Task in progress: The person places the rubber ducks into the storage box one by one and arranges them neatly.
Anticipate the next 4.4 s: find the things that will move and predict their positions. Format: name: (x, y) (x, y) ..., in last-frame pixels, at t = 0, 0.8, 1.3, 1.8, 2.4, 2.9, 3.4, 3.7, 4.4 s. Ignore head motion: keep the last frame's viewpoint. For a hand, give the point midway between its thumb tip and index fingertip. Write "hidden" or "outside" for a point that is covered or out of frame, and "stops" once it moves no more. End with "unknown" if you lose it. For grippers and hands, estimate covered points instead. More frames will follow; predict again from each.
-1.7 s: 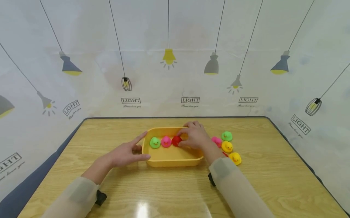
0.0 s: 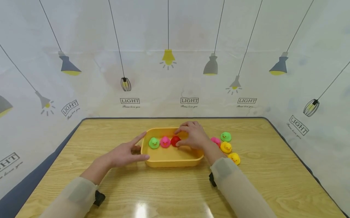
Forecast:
yellow rubber duck: (234, 159) (234, 159) (234, 159) (234, 159) (234, 159) (234, 159) (233, 152) (227, 145) (204, 132)
right hand: (176, 138) (212, 132) (229, 150) (232, 156) (232, 157) (232, 158) (232, 151) (226, 146) (204, 133)

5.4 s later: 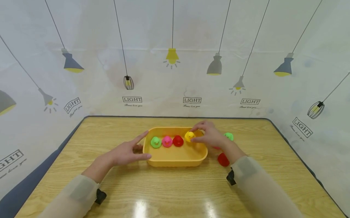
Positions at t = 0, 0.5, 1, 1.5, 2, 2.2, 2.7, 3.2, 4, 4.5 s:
right hand: (190, 136) (189, 138) (189, 140) (189, 140) (189, 140) (189, 140) (189, 140) (189, 140) (189, 138) (208, 133)

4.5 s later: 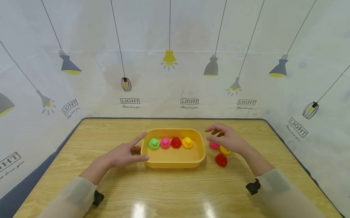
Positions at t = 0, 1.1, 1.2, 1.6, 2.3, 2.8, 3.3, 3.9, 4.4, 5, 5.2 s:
green rubber duck: (225, 138) (225, 138) (225, 138) (225, 138) (226, 137) (226, 137) (223, 130) (197, 133) (174, 142) (156, 150) (153, 151)
right hand: (205, 133) (233, 141) (231, 139) (226, 135) (224, 134) (224, 135) (221, 130) (197, 134) (176, 142) (158, 148) (156, 149)

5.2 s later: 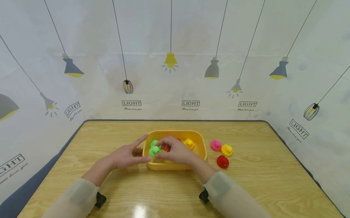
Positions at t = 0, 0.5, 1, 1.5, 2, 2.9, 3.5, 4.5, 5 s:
right hand: (157, 150) (157, 151) (158, 154) (160, 154) (159, 153) (161, 149) (182, 144) (229, 143) (226, 153)

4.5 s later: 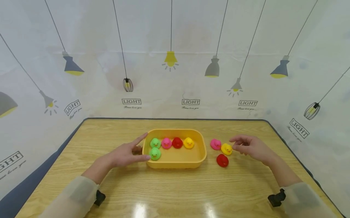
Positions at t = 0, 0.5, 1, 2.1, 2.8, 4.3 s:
red rubber duck: (223, 160) (223, 160) (222, 160) (219, 152) (197, 146) (167, 154)
right hand: (229, 142) (226, 152) (222, 158) (220, 150) (199, 145) (168, 151)

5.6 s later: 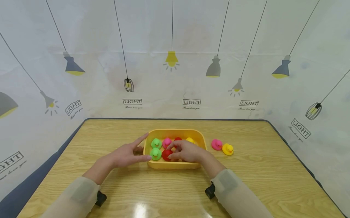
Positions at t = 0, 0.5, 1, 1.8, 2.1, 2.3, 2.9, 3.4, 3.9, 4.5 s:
right hand: (168, 152) (169, 152) (170, 149) (204, 140) (220, 142) (228, 144) (229, 147) stops

